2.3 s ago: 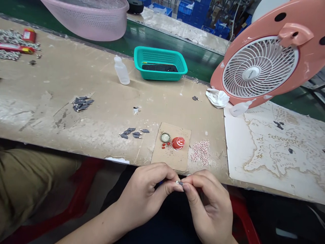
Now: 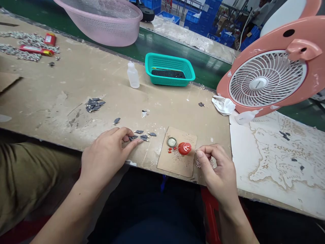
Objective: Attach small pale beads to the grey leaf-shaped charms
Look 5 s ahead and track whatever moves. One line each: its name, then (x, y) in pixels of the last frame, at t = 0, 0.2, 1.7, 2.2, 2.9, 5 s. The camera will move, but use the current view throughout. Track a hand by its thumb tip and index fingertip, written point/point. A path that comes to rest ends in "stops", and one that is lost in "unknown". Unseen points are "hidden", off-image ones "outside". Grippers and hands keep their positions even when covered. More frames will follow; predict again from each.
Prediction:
grey leaf-shaped charm: (131, 138) hidden (195, 185) (196, 190) (193, 185) (109, 121)
small pale bead: (196, 150) (191, 147) (206, 182) (198, 187) (193, 185) hidden
left hand: (138, 139)/(131, 140) (133, 140)/(127, 143) (194, 186)/(193, 180) (196, 192)/(198, 187) (192, 186)/(195, 184) (118, 127)/(111, 116)
right hand: (199, 152)/(197, 156) (193, 148)/(192, 152) (210, 180)/(206, 187) (202, 186)/(199, 193) (197, 184)/(195, 190) (218, 147)/(213, 146)

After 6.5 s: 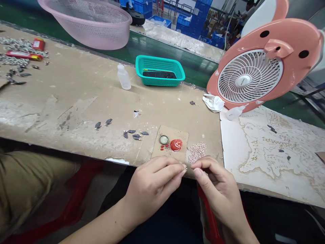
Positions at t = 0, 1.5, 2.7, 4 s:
grey leaf-shaped charm: (125, 135) hidden (175, 174) (178, 176)
small pale bead: (185, 167) (178, 143) (181, 175) (180, 176)
left hand: (180, 172)/(186, 173) (120, 138)/(122, 134) (175, 178)/(181, 171) (180, 178)/(185, 175)
right hand: (195, 169)/(192, 171) (180, 143)/(181, 147) (186, 175)/(182, 178) (186, 176)/(182, 180)

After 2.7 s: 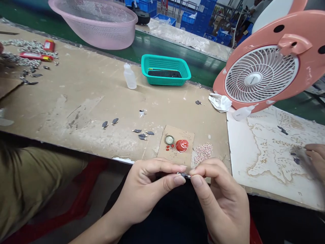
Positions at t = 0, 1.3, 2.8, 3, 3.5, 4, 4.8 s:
grey leaf-shaped charm: (184, 175) (186, 177) (121, 120) stops
small pale bead: hidden hidden hidden hidden hidden (218, 163) (188, 184)
left hand: (183, 179)/(190, 172) (188, 179)/(194, 177) (125, 126)/(119, 117) (145, 133)/(143, 127) (154, 143)/(157, 138) (174, 160)/(179, 158) (188, 182)/(184, 195)
right hand: (194, 177)/(191, 180) (194, 177)/(190, 182) (215, 164)/(213, 165) (215, 164)/(213, 164) (218, 162)/(215, 163) (223, 166)/(219, 168) (193, 188)/(189, 188)

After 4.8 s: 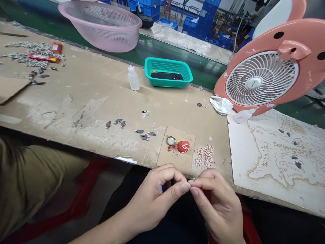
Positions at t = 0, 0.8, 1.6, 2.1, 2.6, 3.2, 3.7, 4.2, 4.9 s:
grey leaf-shaped charm: (140, 131) (139, 131) (127, 130) (153, 145) (187, 175) (187, 176) (186, 175) (189, 177) (187, 183)
small pale bead: (190, 184) (191, 145) (185, 144) (199, 153) (195, 176) (188, 176) (187, 175) (190, 177) hidden
left hand: (190, 182)/(185, 195) (138, 132)/(138, 133) (126, 131)/(129, 132) (151, 148)/(152, 143) (182, 174)/(183, 176) (185, 174)/(185, 178) (185, 173)/(184, 179) (188, 176)/(188, 180) (184, 180)/(184, 188)
right hand: (194, 188)/(191, 188) (195, 145)/(192, 147) (190, 145)/(189, 147) (202, 151)/(200, 156) (200, 177)/(196, 179) (194, 177)/(190, 178) (194, 175)/(189, 177) (196, 178)/(192, 181) (193, 185)/(188, 184)

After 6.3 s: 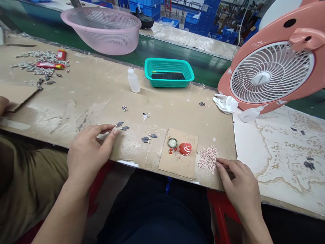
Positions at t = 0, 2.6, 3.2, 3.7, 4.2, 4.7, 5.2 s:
left hand: (117, 132)/(114, 129) (137, 148)/(140, 148) (137, 150)/(140, 150) (151, 149)/(153, 148) (168, 156)/(171, 156) (183, 168)/(187, 170) (195, 176)/(201, 179)
right hand: (218, 165)/(217, 161) (237, 163)/(239, 158) (214, 160)/(214, 154) (220, 153)/(217, 153) (227, 154)/(222, 153) (220, 156)/(217, 158) (228, 165)/(225, 167)

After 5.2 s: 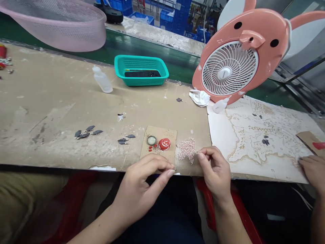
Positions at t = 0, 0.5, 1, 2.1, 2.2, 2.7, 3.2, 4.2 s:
grey leaf-shaped charm: (122, 140) (122, 140) (122, 140) hidden hidden hidden hidden (161, 168)
grey leaf-shaped charm: (122, 142) (122, 142) (122, 142) hidden hidden hidden (110, 147) (109, 146)
small pale bead: (197, 152) (183, 178) (169, 179) (170, 147) (169, 144) (168, 143) (166, 143) (165, 167)
left hand: (169, 170)/(174, 171) (185, 178)/(182, 190) (169, 176)/(166, 190) (121, 143)/(121, 146) (122, 143)/(122, 146) (123, 142)/(122, 146) (112, 140)/(120, 136) (156, 170)/(154, 162)
right hand: (200, 154)/(199, 157) (186, 180)/(180, 180) (176, 182)/(171, 181) (174, 147)/(174, 150) (172, 145)/(172, 148) (171, 143)/(171, 147) (168, 144)/(169, 148) (169, 167)/(166, 169)

